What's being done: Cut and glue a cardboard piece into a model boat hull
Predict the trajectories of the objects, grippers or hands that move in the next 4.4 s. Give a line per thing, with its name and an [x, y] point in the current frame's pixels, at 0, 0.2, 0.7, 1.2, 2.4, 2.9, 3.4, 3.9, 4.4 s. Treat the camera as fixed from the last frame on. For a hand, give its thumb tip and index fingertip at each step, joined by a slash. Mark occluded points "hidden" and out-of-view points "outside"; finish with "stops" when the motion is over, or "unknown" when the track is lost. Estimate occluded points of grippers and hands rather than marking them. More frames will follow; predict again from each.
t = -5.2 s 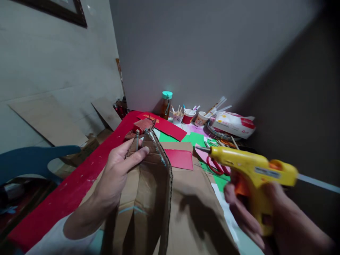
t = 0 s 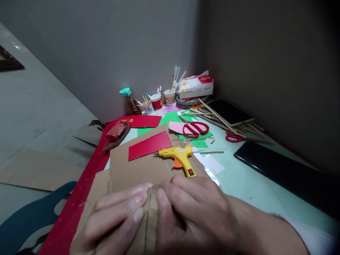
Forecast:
cardboard boat hull: [150, 227] [146, 231] [148, 235] [145, 240] hidden hidden [132, 233] [151, 210] [160, 209]
right hand: [163, 194]/[169, 212] [161, 196]/[162, 206] [165, 205]/[153, 203] [166, 205]/[150, 199] unknown

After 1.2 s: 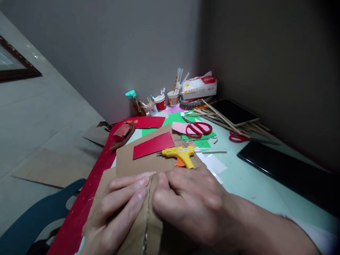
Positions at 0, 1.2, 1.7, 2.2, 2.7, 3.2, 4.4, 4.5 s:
cardboard boat hull: [147, 223] hidden hidden [136, 215] [154, 203] [163, 204] [166, 208] [165, 208]

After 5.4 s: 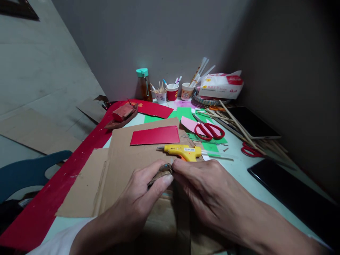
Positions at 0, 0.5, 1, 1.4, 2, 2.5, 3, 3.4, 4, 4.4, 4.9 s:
cardboard boat hull: [165, 220] [164, 224] [165, 224] [163, 219] [164, 224] [160, 217] [160, 218] [165, 206] [190, 173] [186, 168] [179, 183]
left hand: [170, 173]/[175, 167] [174, 169]/[182, 174] [173, 163]/[172, 161] [163, 163]/[172, 156] [163, 163]/[172, 165] [144, 151]/[147, 152] [137, 140]/[143, 152] unknown
right hand: [189, 183]/[184, 190] [181, 175]/[182, 185] [177, 165]/[180, 176] [176, 169]/[183, 181] [178, 177]/[176, 183] [172, 167]/[177, 178] [172, 175]/[190, 197] [179, 164]/[190, 183] [208, 125]/[194, 131] [218, 116]/[201, 130] [203, 148]/[198, 142]

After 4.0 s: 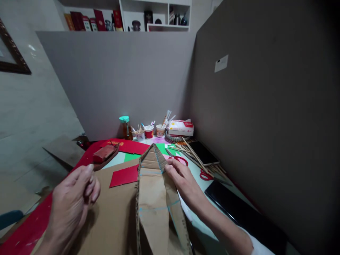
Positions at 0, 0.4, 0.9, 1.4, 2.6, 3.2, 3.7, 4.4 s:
cardboard boat hull: [157, 202] [153, 198] [148, 210] [109, 250] outside [146, 240] outside outside
left hand: [99, 165]/[90, 187] [121, 173]/[116, 182] [113, 175]/[120, 165] [99, 222]/[115, 205] [130, 240]/[148, 213] [140, 210]/[153, 186] [141, 222]/[158, 199] [130, 234]/[154, 208]
right hand: [165, 164]/[159, 168] [167, 160]/[163, 168] [162, 181]/[159, 177] [150, 227]/[149, 207] [155, 239]/[130, 219] [153, 202]/[145, 175] [158, 204]/[148, 195] [157, 221]/[142, 217]

